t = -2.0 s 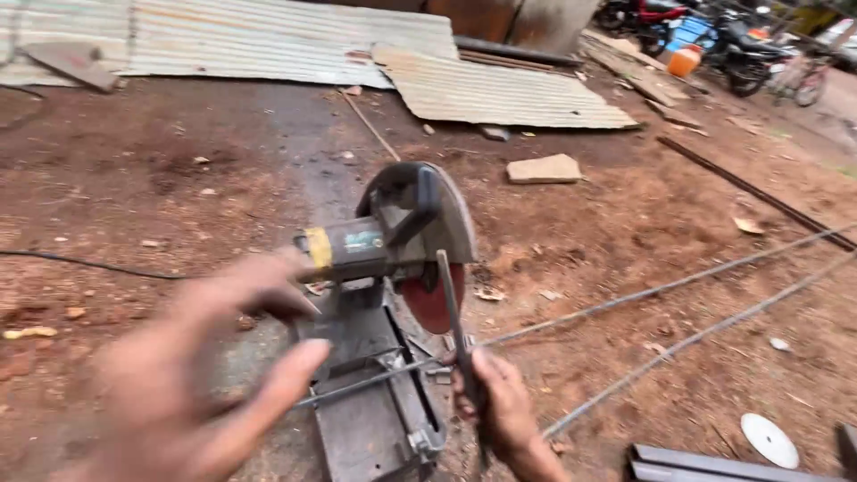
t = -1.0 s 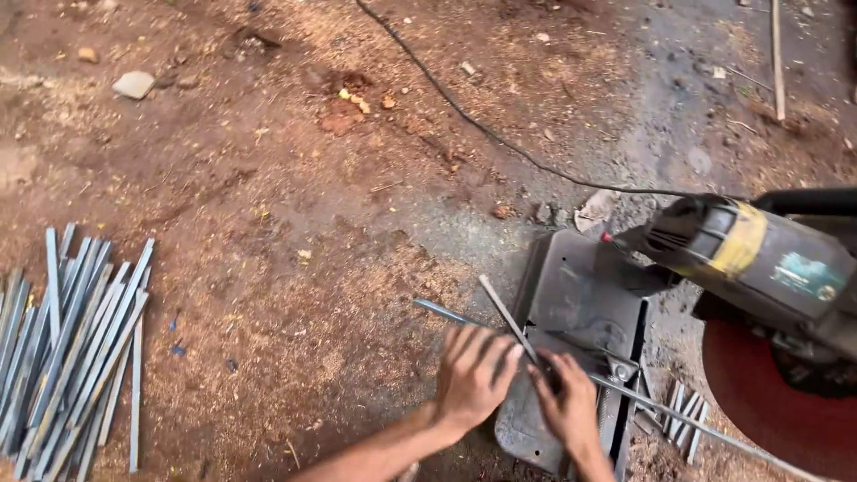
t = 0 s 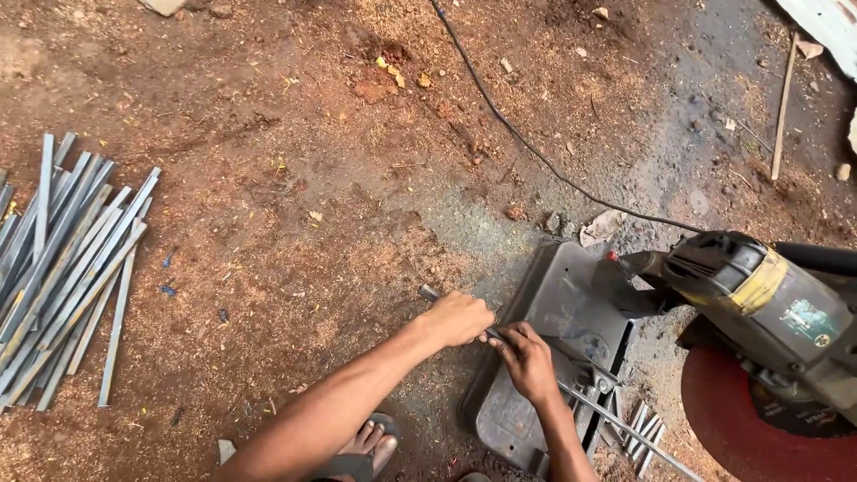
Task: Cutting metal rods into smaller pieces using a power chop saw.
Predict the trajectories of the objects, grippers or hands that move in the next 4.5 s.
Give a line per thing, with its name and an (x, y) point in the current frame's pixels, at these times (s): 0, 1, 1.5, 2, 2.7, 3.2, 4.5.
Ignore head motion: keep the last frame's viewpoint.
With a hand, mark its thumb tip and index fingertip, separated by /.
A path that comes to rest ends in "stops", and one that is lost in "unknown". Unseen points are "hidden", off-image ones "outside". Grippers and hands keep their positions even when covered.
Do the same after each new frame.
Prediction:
chop saw with red blade: (783, 328) (783, 328) (783, 328) (713, 286) (627, 337) (625, 338) (631, 343)
short dark metal rod: (479, 325) (485, 329) (480, 323) (514, 327) stops
long steel rod: (583, 399) (594, 404) (749, 464) (775, 473) outside outside outside
left hand: (483, 336)/(472, 329) (504, 317)/(476, 331) (483, 315)/(445, 322) (529, 325)/(496, 330) (536, 324)/(494, 329) (533, 325)/(496, 328) (528, 319)/(498, 322)
right hand: (494, 344)/(499, 330) (492, 345)/(495, 332) (510, 345)/(520, 322) outside (725, 352)/(748, 346) (708, 346)/(743, 348) (700, 357)/(735, 354)

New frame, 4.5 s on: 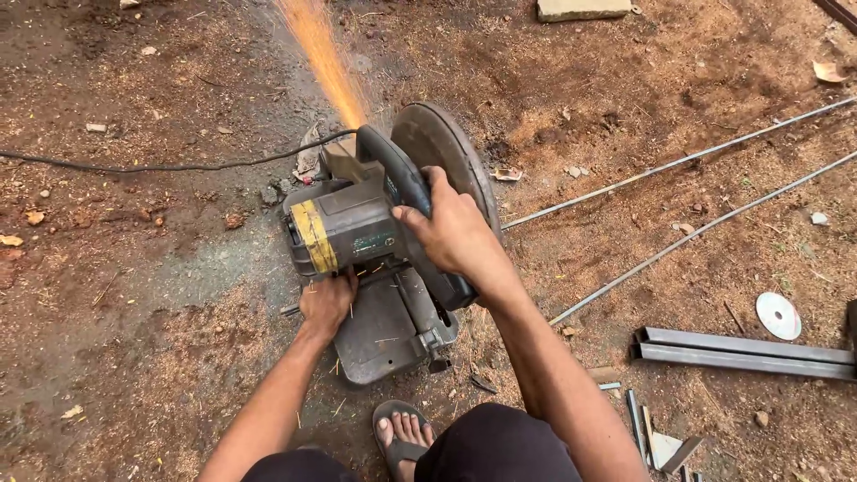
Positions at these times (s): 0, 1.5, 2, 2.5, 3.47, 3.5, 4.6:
chop saw with red blade: (395, 225) (398, 225) (397, 226) (399, 218) (460, 149) stops
short dark metal rod: (354, 284) (354, 283) (354, 281) (316, 323) (219, 459) (220, 458) (371, 334)
long steel rod: (589, 197) (575, 201) (594, 194) (652, 182) (626, 230) (624, 232) (506, 282)
short steel rod piece: hidden hidden hidden (299, 321) (192, 450) stops
left hand: (354, 269)/(343, 293) (359, 270)/(343, 296) (360, 267)/(343, 286) (339, 313)/(310, 319) outside/(188, 481) outside/(188, 480) (385, 344)/(363, 343)
right hand: (398, 210)/(427, 174) (404, 214)/(432, 177) (407, 217)/(435, 181) (408, 209)/(437, 176) (534, 252)/(530, 246) (539, 261)/(533, 257) (395, 332)/(386, 319)

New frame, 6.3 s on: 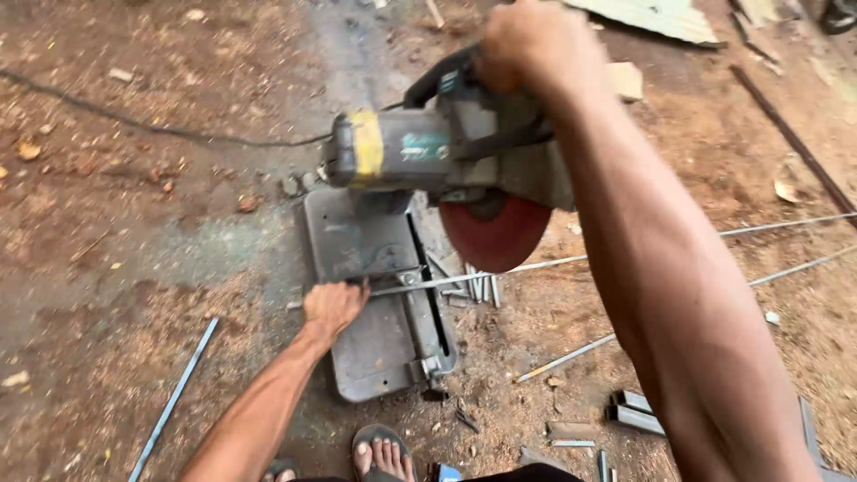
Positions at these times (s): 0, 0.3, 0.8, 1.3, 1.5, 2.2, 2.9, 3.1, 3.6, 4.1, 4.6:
chop saw with red blade: (462, 150) (444, 209) (437, 229) stops
short dark metal rod: (359, 293) (367, 285) (365, 288) (365, 284) (366, 283) (362, 285) (364, 285) (367, 284) (367, 284) (366, 280) (320, 311)
long steel rod: (569, 261) (628, 237) (591, 253) (598, 248) (598, 250) (605, 246) (603, 247) (603, 246) (609, 246) (616, 241) (707, 250)
left hand: (368, 282)/(348, 303) (371, 272)/(353, 297) (373, 274)/(351, 301) (371, 272)/(349, 300) (370, 270)/(350, 296) (371, 277)/(349, 293) (373, 276)/(351, 294) (376, 276)/(352, 294) (375, 277)/(355, 286) (373, 273)/(352, 290) (332, 316)/(307, 316)
right hand: (509, 18)/(516, 15) (474, 171)/(502, 155) (463, 212)/(478, 193) (458, 218)/(484, 190) (457, 217)/(485, 190) (457, 225)/(484, 192) (462, 229)/(487, 197) (464, 230)/(489, 197) (466, 232)/(491, 199) (463, 226)/(487, 195) (462, 219)/(485, 198)

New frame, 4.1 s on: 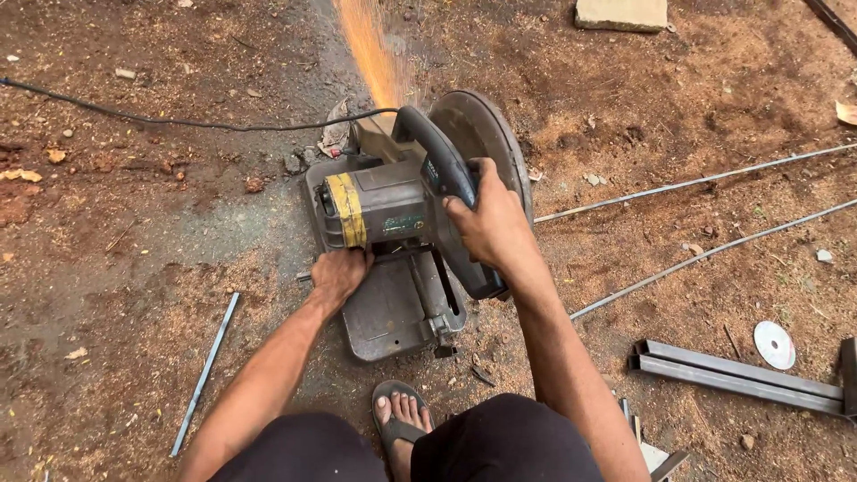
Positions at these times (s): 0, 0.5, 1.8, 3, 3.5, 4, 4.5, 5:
chop saw with red blade: (426, 206) (426, 207) (449, 139) (449, 139) (449, 139) (449, 139) (449, 139) (425, 144)
short dark metal rod: (367, 260) (323, 295) (231, 422) (380, 291) (380, 296) (376, 296) (369, 294) (356, 278)
long steel rod: (616, 201) (714, 204) (631, 231) (519, 270) (509, 271) (513, 269) (533, 260) (539, 249)
short steel rod piece: hidden (300, 319) (184, 402) stops
left hand: (373, 252)/(354, 271) (334, 299)/(311, 301) (239, 452)/(225, 443) (388, 290)/(390, 285) (383, 297)/(384, 303) (383, 296)/(383, 303) (399, 285)/(375, 302) (369, 275)/(339, 293)
right hand: (449, 200)/(474, 164) (448, 193)/(471, 167) (543, 247)/(535, 248) (424, 291)/(425, 278) (420, 293)/(418, 281) (417, 293)/(416, 280) (427, 303)/(416, 293) (425, 37)/(439, 15)

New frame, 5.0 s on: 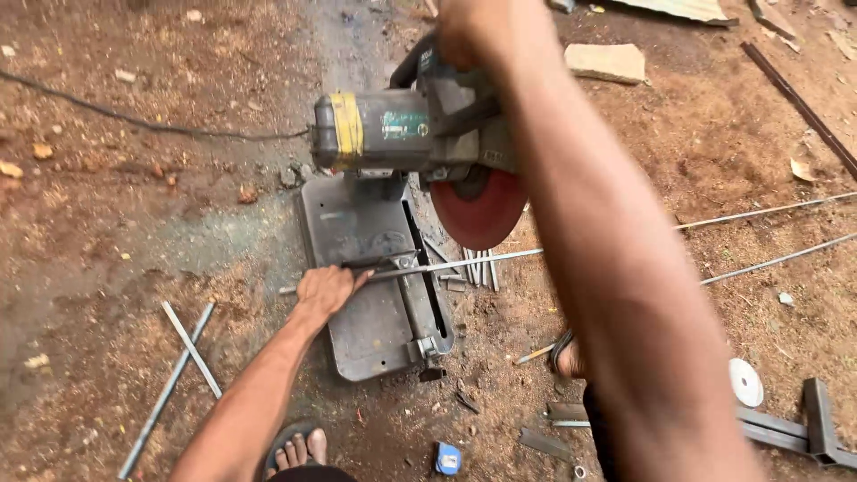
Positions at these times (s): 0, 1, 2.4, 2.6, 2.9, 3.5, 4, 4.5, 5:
chop saw with red blade: (439, 134) (408, 222) (405, 225) (405, 224) (407, 225) (408, 226) (407, 224) (430, 161) (476, 146)
short dark metal rod: (355, 280) (354, 280) (352, 281) (353, 281) (354, 282) (354, 282) (340, 286) (212, 347) (214, 398)
long steel rod: (536, 252) (587, 242) (579, 239) (579, 239) (578, 241) (587, 240) (655, 214) (655, 214) (605, 239)
short steel rod piece: hidden hidden hidden hidden hidden hidden (328, 285) (184, 343) (169, 385)
left hand: (368, 277)/(337, 294) (367, 278)/(335, 298) (364, 274)/(344, 285) (364, 276)/(337, 295) (365, 279)/(335, 298) (366, 280)/(335, 299) (362, 288)/(329, 288) (206, 369)/(193, 359) (200, 427)/(186, 417)
right hand: (446, 38)/(458, 23) (430, 205)/(453, 186) (423, 212)/(452, 186) (425, 213)/(453, 189) (427, 217)/(454, 193) (428, 219)/(457, 196) (428, 231)/(455, 203) (525, 150)/(534, 115) (530, 261)/(524, 262)

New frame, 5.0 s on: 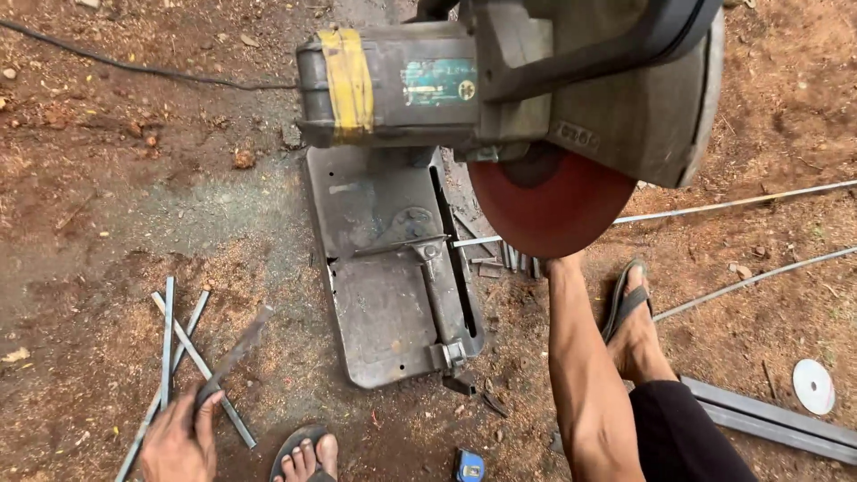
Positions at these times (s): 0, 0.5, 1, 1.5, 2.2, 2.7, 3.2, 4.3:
chop saw with red blade: (516, 96) (516, 96) (516, 96) (516, 96) (516, 96) (516, 96) (450, 96) (429, 200)
short dark metal rod: (225, 367) (204, 344) (324, 286) (338, 285) (333, 286) (323, 284) (370, 259) (368, 259)
long steel rod: (656, 216) (632, 238) (538, 262) (499, 279) (491, 277) (519, 272) (566, 232) (616, 230)
left hand: (210, 397)/(197, 385) (188, 384)/(170, 365) (342, 283)/(340, 278) (348, 291)/(334, 290) (356, 291)/(328, 293) (351, 290)/(318, 288) (390, 265)/(360, 263) (385, 266)/(350, 271)
right hand: (565, 235)/(557, 236) (545, 253)/(532, 254) (392, 281)/(389, 286) (366, 292)/(366, 279) (359, 288)/(356, 273) (355, 283)/(352, 269) outside (444, 176)/(481, 166)

